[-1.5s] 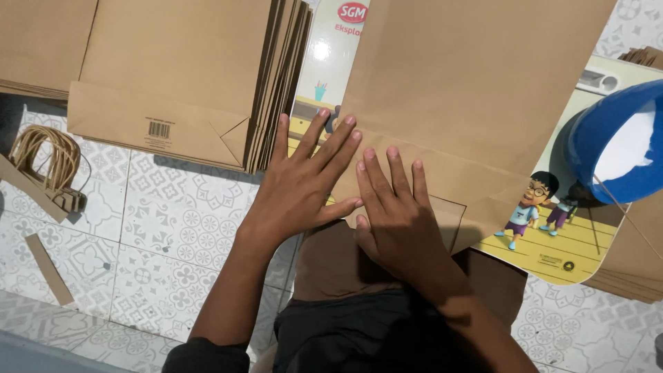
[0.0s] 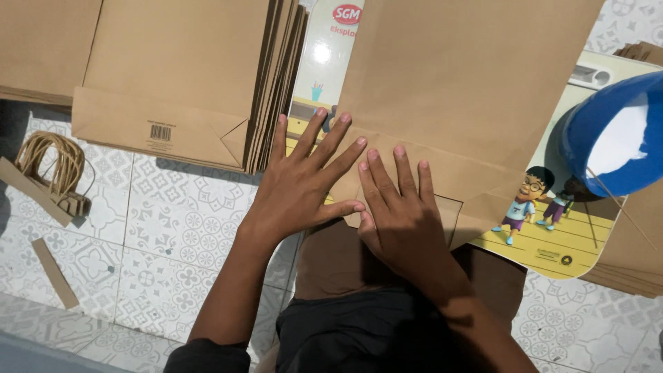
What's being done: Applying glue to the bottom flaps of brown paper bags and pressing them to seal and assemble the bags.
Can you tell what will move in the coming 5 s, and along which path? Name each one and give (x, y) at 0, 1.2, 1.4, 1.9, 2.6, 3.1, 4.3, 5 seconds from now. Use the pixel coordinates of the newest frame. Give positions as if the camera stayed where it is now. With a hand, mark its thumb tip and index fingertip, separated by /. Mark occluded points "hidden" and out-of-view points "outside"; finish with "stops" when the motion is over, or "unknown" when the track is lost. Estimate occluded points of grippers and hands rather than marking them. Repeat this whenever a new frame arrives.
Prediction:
thin wooden glue applicator stick: (620, 205) (620, 205) (620, 205) (620, 205) (620, 205) (620, 205) (620, 205) outside
left hand: (368, 209)/(362, 138) (413, 203)/(406, 138) (428, 204)/(429, 142) (460, 217)/(479, 160) (464, 225)/(474, 161) (466, 229)/(474, 160) (389, 170)/(391, 120) (387, 158)/(394, 124)
right hand: (364, 215)/(365, 163) (462, 222)/(490, 177) (469, 226)/(494, 178) (451, 239)/(484, 191) (471, 230)/(505, 186) (475, 232)/(505, 188) (610, 244)/outside outside

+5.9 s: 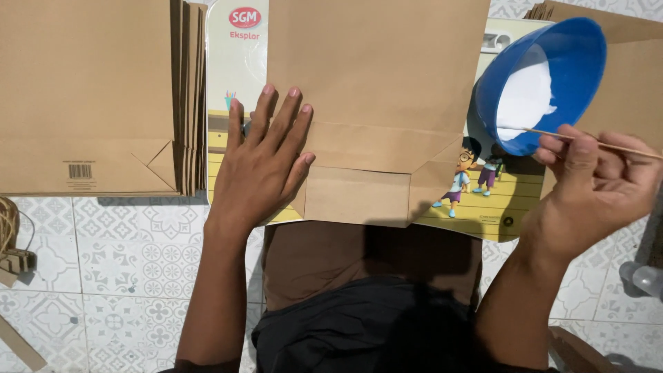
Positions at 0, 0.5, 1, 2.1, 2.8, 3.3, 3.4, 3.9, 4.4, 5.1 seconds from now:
thin wooden glue applicator stick: (580, 141) (580, 143) (579, 143) (483, 201) (374, 224) (370, 225) (368, 224) (369, 224) (377, 225) (388, 224)
right hand: (586, 130)/(613, 137) (579, 133)/(606, 135) (585, 131)/(615, 140) (503, 207)/(513, 202) (368, 225)/(376, 218) (367, 226)/(375, 219) (360, 225)/(367, 218) (363, 226)/(369, 218) (371, 225)/(377, 219) (383, 225)/(390, 218)

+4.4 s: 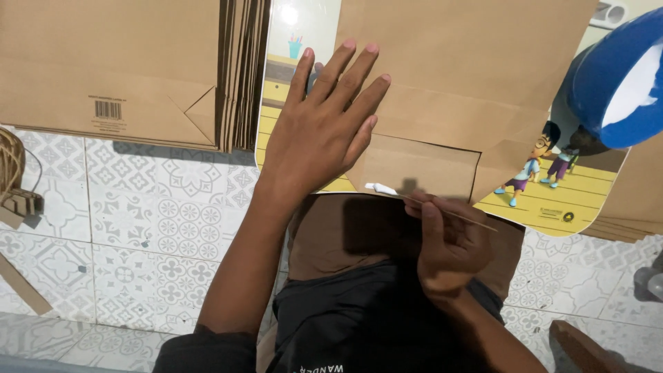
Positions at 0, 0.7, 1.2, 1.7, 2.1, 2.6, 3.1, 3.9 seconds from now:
thin wooden glue applicator stick: (435, 208) (446, 208) (464, 215) (505, 228) (479, 244) (448, 235) (467, 242) (474, 249)
right hand: (428, 207)/(437, 202) (440, 208)/(449, 202) (458, 214)/(465, 210) (498, 221)/(508, 221) (467, 234)/(478, 230) (434, 229)/(448, 227) (455, 237)/(470, 233) (467, 241)/(481, 244)

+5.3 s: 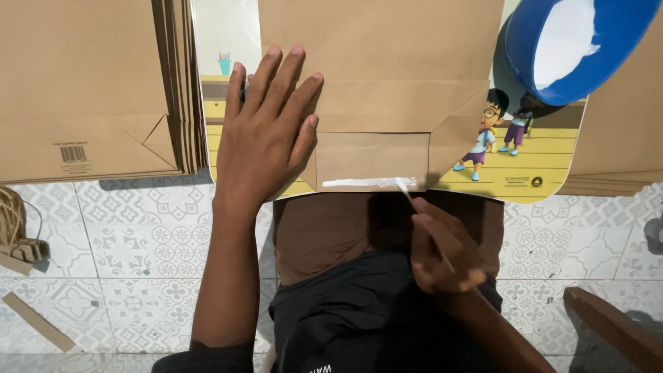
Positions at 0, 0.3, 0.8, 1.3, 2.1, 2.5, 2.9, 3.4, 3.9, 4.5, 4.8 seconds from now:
thin wooden glue applicator stick: (426, 225) (516, 209) (531, 169) (520, 177) (505, 180) (510, 178) (509, 177) (501, 177) (498, 179) (492, 183) (502, 179)
left hand: (313, 116)/(314, 75) (308, 112)/(311, 76) (314, 107)/(321, 74) (313, 105)/(323, 72) (310, 102)/(323, 68) (315, 106)/(321, 67) (445, 187)/(453, 101) (430, 189)/(448, 92) (426, 185)/(447, 90) stops
right hand: (416, 218)/(426, 214) (487, 207)/(506, 202) (516, 162)/(523, 162) (494, 171)/(503, 165) (470, 174)/(481, 173) (485, 172)/(495, 170) (486, 172)/(497, 170) (475, 171)/(486, 170) (472, 174)/(482, 172) (467, 176)/(477, 172) (482, 169)/(491, 168)

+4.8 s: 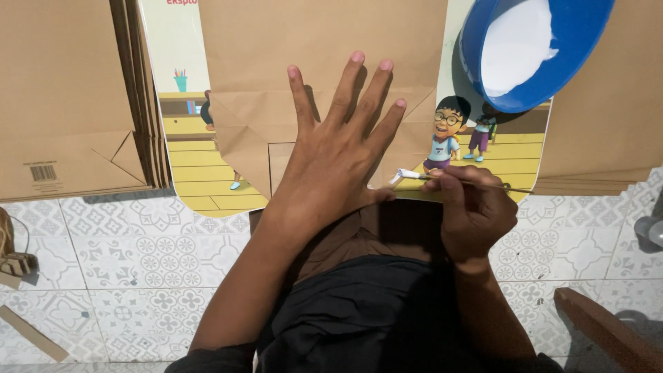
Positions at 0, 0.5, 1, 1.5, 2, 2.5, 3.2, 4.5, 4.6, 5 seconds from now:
thin wooden glue applicator stick: (466, 182) (470, 181) (461, 187) (469, 196) (464, 197) (451, 205) (461, 198) (430, 196) (401, 195) (281, 174)
left hand: (391, 191)/(400, 97) (391, 191)/(400, 98) (391, 192)/(401, 97) (388, 193)/(400, 97) (388, 193)/(398, 97) (387, 193)/(399, 98) (388, 195)/(400, 99) (216, 138)/(182, 101) (225, 144)/(186, 103) (221, 162)/(187, 105)
right hand: (446, 173)/(454, 172) (448, 172)/(454, 169) (438, 177)/(441, 173) (450, 185)/(451, 179) (447, 183)/(446, 181) (431, 191)/(439, 189) (445, 182)/(445, 178) (419, 197)/(411, 185) (384, 195)/(379, 188) (264, 180)/(264, 172)

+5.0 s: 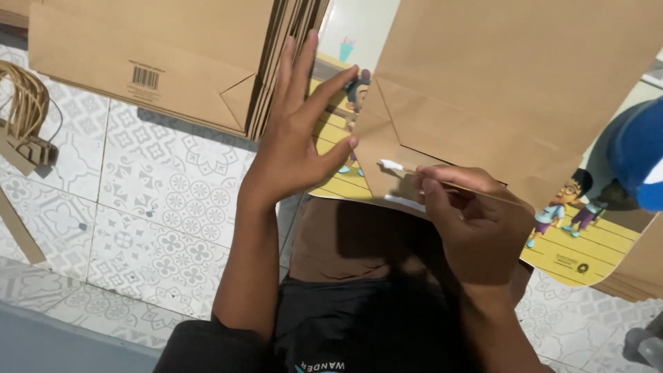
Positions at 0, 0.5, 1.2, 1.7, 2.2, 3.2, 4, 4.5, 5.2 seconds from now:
thin wooden glue applicator stick: (453, 184) (422, 183) (420, 181) (417, 186) (425, 188) (430, 196) (433, 207) stops
right hand: (426, 182)/(431, 175) (396, 176)/(403, 168) (395, 175)/(402, 167) (396, 179)/(401, 170) (399, 179)/(408, 172) (405, 192)/(411, 181) (408, 203)/(413, 194) stops

